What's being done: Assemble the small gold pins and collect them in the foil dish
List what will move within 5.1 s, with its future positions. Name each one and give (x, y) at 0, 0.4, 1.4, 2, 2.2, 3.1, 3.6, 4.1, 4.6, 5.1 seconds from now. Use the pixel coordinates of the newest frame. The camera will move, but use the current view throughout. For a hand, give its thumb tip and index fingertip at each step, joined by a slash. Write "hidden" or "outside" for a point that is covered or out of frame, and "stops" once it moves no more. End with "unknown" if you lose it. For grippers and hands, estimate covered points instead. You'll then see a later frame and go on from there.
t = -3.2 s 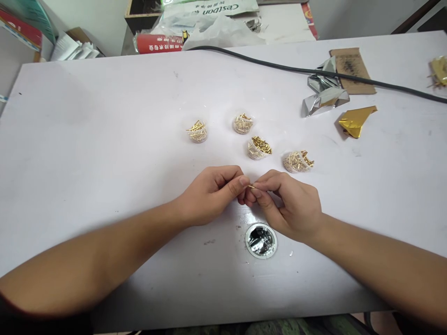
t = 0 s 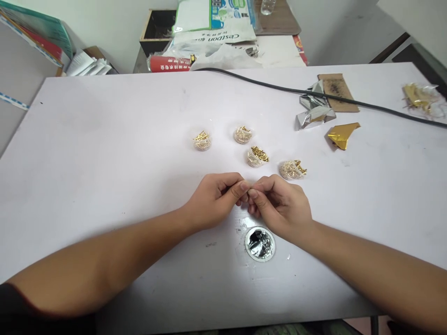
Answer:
small clear cup of gold pins: (242, 135) (242, 135) (242, 135) (242, 135) (242, 135) (242, 135) (239, 147) (250, 153) stops
small clear cup of gold pins: (257, 156) (257, 156) (257, 156) (257, 156) (257, 156) (267, 159) (269, 150) (282, 154) stops
small clear cup of gold pins: (292, 169) (292, 169) (292, 169) (292, 169) (292, 169) (292, 169) (284, 146) (291, 153) (284, 158) (277, 167)
left hand: (260, 183)/(245, 203) (252, 178)/(242, 196) (326, 161)/(310, 164) (258, 82)/(252, 93) (242, 82)/(240, 94) (224, 130)/(236, 121) (219, 142)/(225, 141) (199, 154)/(210, 121) (208, 163)/(223, 109) unknown
right hand: (250, 193)/(254, 199) (254, 198)/(256, 203) (366, 129)/(357, 132) (278, 135)/(266, 139) (282, 136)/(268, 137) (270, 165)/(272, 158) (264, 154)/(270, 141) (270, 170)/(270, 124) (269, 176)/(270, 132) (265, 187)/(262, 146)

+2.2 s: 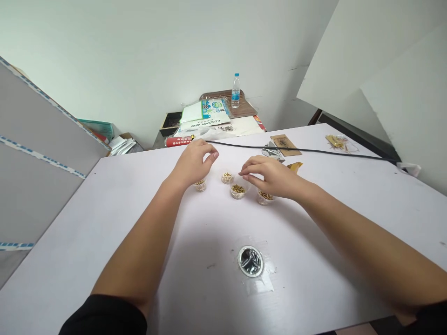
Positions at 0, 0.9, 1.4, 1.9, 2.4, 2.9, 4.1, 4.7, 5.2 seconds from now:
small clear cup of gold pins: (200, 185) (200, 185) (200, 185) (200, 186) (201, 188) hidden (209, 196) (211, 197) (206, 194)
small clear cup of gold pins: (227, 178) (227, 178) (221, 185) (215, 185) (215, 185) (215, 185) (222, 186) stops
small clear cup of gold pins: (237, 191) (240, 191) (238, 185) (233, 185) (233, 185) (233, 185) (238, 184) stops
small clear cup of gold pins: (265, 197) (265, 197) (256, 182) (258, 186) (254, 189) (250, 195) (245, 194) (243, 195) (240, 194)
left hand: (217, 154)/(219, 158) (213, 177)/(221, 171) (211, 184)/(216, 183) (200, 193)/(206, 173) (205, 198)/(213, 165) unknown
right hand: (243, 177)/(239, 178) (245, 195)/(247, 191) (241, 189)/(245, 180) (245, 198)/(239, 170) (246, 202)/(239, 175) (243, 210)/(235, 183) (235, 197)/(232, 178) (232, 203)/(233, 174) (227, 203)/(232, 171)

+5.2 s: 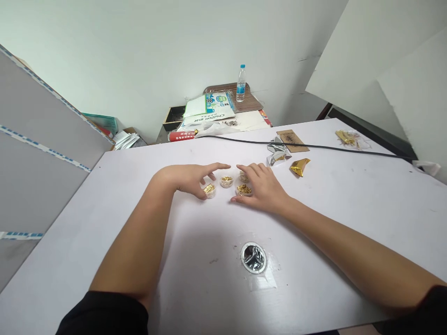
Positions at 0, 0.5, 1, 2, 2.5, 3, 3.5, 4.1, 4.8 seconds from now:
small clear cup of gold pins: (210, 190) (203, 183) stops
left hand: (207, 200)/(226, 167) (205, 191)/(214, 157) (218, 193)/(222, 177) (221, 163)/(227, 168) (232, 177)/(242, 183) (242, 184)/(247, 189) (241, 187)/(241, 193) (244, 187)/(243, 192) (255, 194)/(248, 198)
right hand: (231, 200)/(236, 167) (230, 198)/(235, 165) (227, 205)/(228, 170) (254, 167)/(249, 170) (246, 180)/(248, 181) (249, 168)/(247, 167) (276, 167)/(280, 171) (275, 173)/(277, 176) (273, 188)/(269, 188)

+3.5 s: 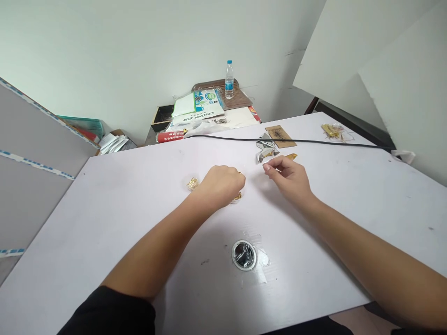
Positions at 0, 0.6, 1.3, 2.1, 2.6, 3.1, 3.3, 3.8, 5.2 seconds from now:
left hand: (230, 187)/(230, 193) (233, 186)/(232, 191) (241, 194)/(234, 199) (241, 207)/(240, 210) (243, 207)/(238, 219) (244, 205)/(239, 221) (244, 205)/(240, 222) (243, 205)/(239, 222) (240, 212)/(232, 225)
right hand: (262, 164)/(267, 169) (263, 171)/(265, 173) (259, 186)/(256, 186) (241, 210)/(244, 209) (246, 211)/(243, 205) (244, 211)/(246, 207) (244, 211)/(246, 208) (242, 211)/(245, 208) (237, 211)/(240, 207)

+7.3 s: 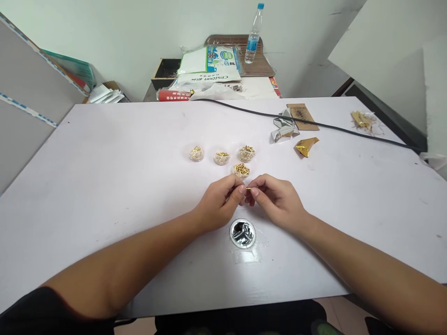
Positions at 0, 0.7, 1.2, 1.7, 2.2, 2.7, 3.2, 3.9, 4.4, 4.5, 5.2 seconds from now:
small gold pin: (249, 188) (250, 193) (249, 196) (252, 199) (253, 201) (251, 200) (251, 199) (250, 198) (253, 205) stops
left hand: (246, 188)/(242, 198) (247, 193)/(245, 203) (244, 199)/(240, 210) (248, 203)/(245, 214) (250, 203)/(243, 217) (254, 201)/(247, 214) (250, 203)/(246, 213) (251, 200)/(242, 213) (250, 207)/(238, 214) stops
right hand: (251, 190)/(250, 195) (252, 190)/(260, 206) (251, 192)/(261, 208) (253, 196)/(257, 216) (254, 199)/(259, 220) (254, 197)/(257, 218) (244, 199)/(257, 215) (252, 204)/(263, 218) (253, 208)/(270, 214) (254, 209)/(271, 215) (254, 204)/(267, 217)

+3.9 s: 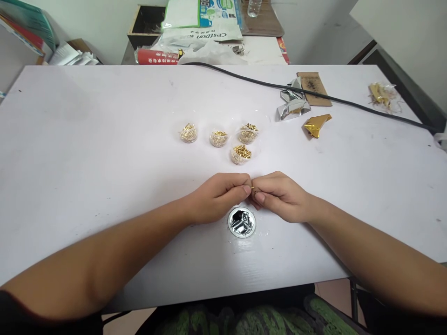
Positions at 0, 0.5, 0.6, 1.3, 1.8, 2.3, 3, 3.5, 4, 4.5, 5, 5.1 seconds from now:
small gold pin: (252, 187) (254, 195) stops
left hand: (253, 189)/(243, 204) (252, 196)/(238, 205) (252, 196)/(239, 205) (252, 195)/(239, 206) (254, 193)/(246, 207) (253, 195)/(244, 209) stops
right hand: (254, 194)/(266, 209) (255, 198)/(274, 205) (256, 199)/(275, 206) (257, 194)/(270, 209) (258, 193)/(265, 210) (258, 196)/(260, 213) (258, 198)/(253, 216) (259, 195)/(254, 215) (258, 197)/(252, 216) (258, 201)/(252, 216) (256, 197)/(250, 215) (255, 197)/(248, 214)

